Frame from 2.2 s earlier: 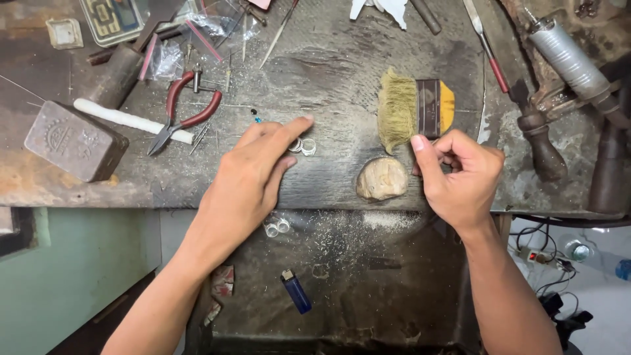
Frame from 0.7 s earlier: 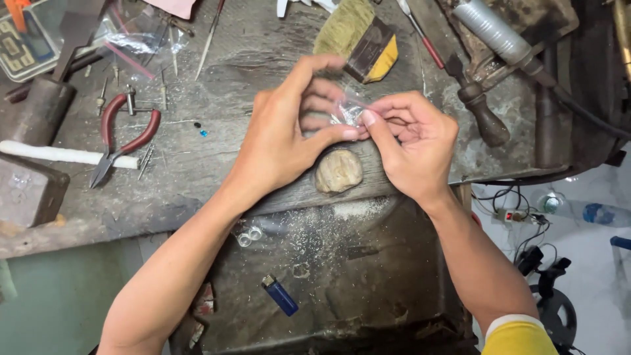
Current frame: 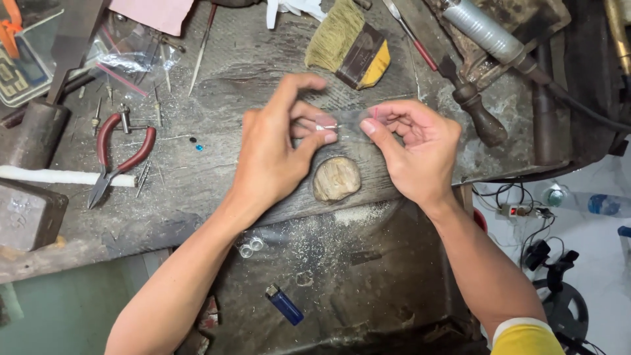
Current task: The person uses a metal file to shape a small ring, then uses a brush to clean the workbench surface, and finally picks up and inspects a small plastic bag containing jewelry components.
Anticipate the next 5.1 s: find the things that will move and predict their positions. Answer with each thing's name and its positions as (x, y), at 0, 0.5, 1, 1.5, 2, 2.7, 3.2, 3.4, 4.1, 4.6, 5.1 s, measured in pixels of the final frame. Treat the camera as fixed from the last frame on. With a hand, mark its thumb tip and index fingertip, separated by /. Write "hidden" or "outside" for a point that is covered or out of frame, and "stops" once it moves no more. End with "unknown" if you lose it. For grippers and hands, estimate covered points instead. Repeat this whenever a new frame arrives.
left hand: (336, 134)/(326, 87) (332, 125)/(322, 92) (330, 128)/(323, 110) (323, 122)/(324, 117) (320, 117)/(324, 113) (318, 120)/(327, 115) (315, 122)/(325, 124) (314, 124)/(326, 122) (324, 118)/(330, 116) (330, 118)/(339, 119) (336, 118)/(346, 118)
right hand: (363, 122)/(371, 110) (360, 129)/(368, 118) (355, 133)/(362, 121) (353, 133)/(357, 114) (354, 131)/(360, 116) (362, 121)/(360, 120) (368, 122)/(357, 121) (371, 121)/(357, 121) (358, 127)/(361, 129) (371, 126)/(367, 124) (372, 124)/(367, 122)

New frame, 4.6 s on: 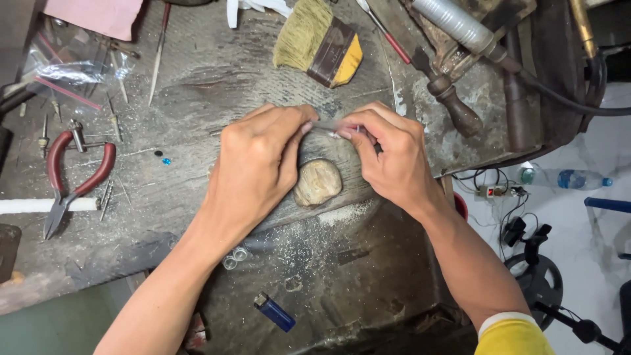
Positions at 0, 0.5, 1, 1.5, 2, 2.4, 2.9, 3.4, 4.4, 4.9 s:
small clear zip bag of tiny stones: (327, 127) (331, 128) (329, 123) (328, 123) (328, 122) (324, 119) (325, 122) (192, 97) (206, 104) (247, 103)
left hand: (305, 122)/(315, 122) (311, 122)/(321, 121) (313, 123)/(318, 117) (314, 121)/(316, 117) (310, 123)/(314, 120) (298, 117)/(304, 118) (323, 126)/(319, 108) (171, 73)/(144, 71) (187, 87)/(164, 67) (232, 87)/(217, 58)
right hand: (348, 126)/(345, 124) (349, 124)/(344, 122) (344, 126)/(345, 124) (343, 128)/(343, 122) (344, 126)/(342, 123) (344, 125)/(350, 128) (334, 127)/(336, 123) (377, 171)/(366, 147) (355, 138)/(339, 125) (366, 147)/(359, 136)

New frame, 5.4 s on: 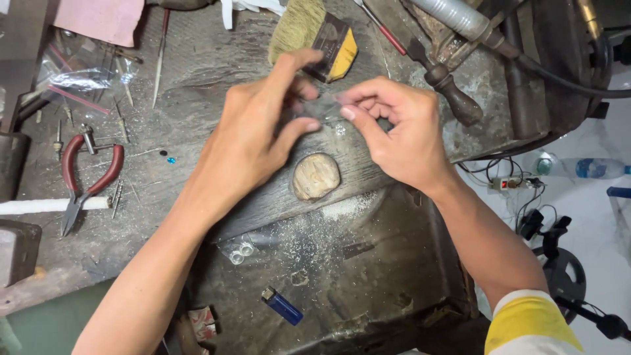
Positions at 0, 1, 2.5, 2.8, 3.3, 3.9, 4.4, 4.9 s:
small clear zip bag of tiny stones: (323, 105) (325, 111) (325, 122) (324, 118) (326, 120) (315, 118) (288, 105) (282, 106)
left hand: (315, 120)/(319, 66) (303, 123)/(305, 92) (302, 125)/(308, 112) (304, 124)/(307, 113) (308, 125)/(309, 114) (294, 124)/(294, 112) (281, 97)/(281, 99) (271, 140)/(262, 109)
right hand: (343, 111)/(342, 98) (339, 124)/(341, 110) (345, 122)/(335, 115) (344, 123)/(336, 114) (344, 122)/(335, 114) (339, 121)/(334, 112) (304, 108)/(301, 82) (302, 103)/(301, 73)

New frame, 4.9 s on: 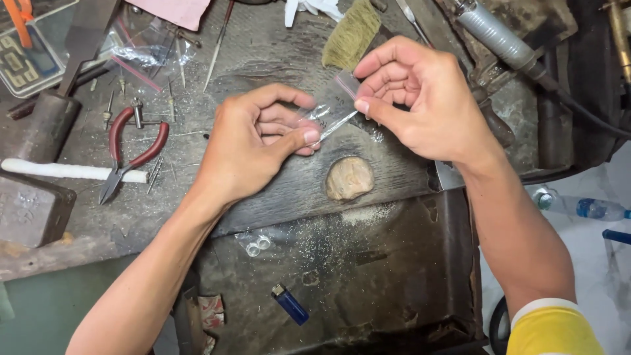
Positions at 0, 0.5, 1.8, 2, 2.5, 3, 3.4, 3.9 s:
small clear zip bag of tiny stones: (333, 106) (321, 105) (315, 138) (302, 132) (243, 83) stops
left hand: (320, 137)/(316, 107) (333, 96)/(327, 104) (320, 126)/(313, 135) (300, 116)/(299, 119) (185, 75)/(179, 60) (172, 92)/(178, 25) (169, 106)/(185, 63) (175, 112)/(188, 78)
right hand: (355, 106)/(360, 77) (326, 116)/(328, 98) (325, 142)/(324, 141) (323, 148)/(318, 132) (380, 155)/(387, 134) (377, 176)/(380, 160) (380, 180)/(383, 165) (387, 180)/(388, 165)

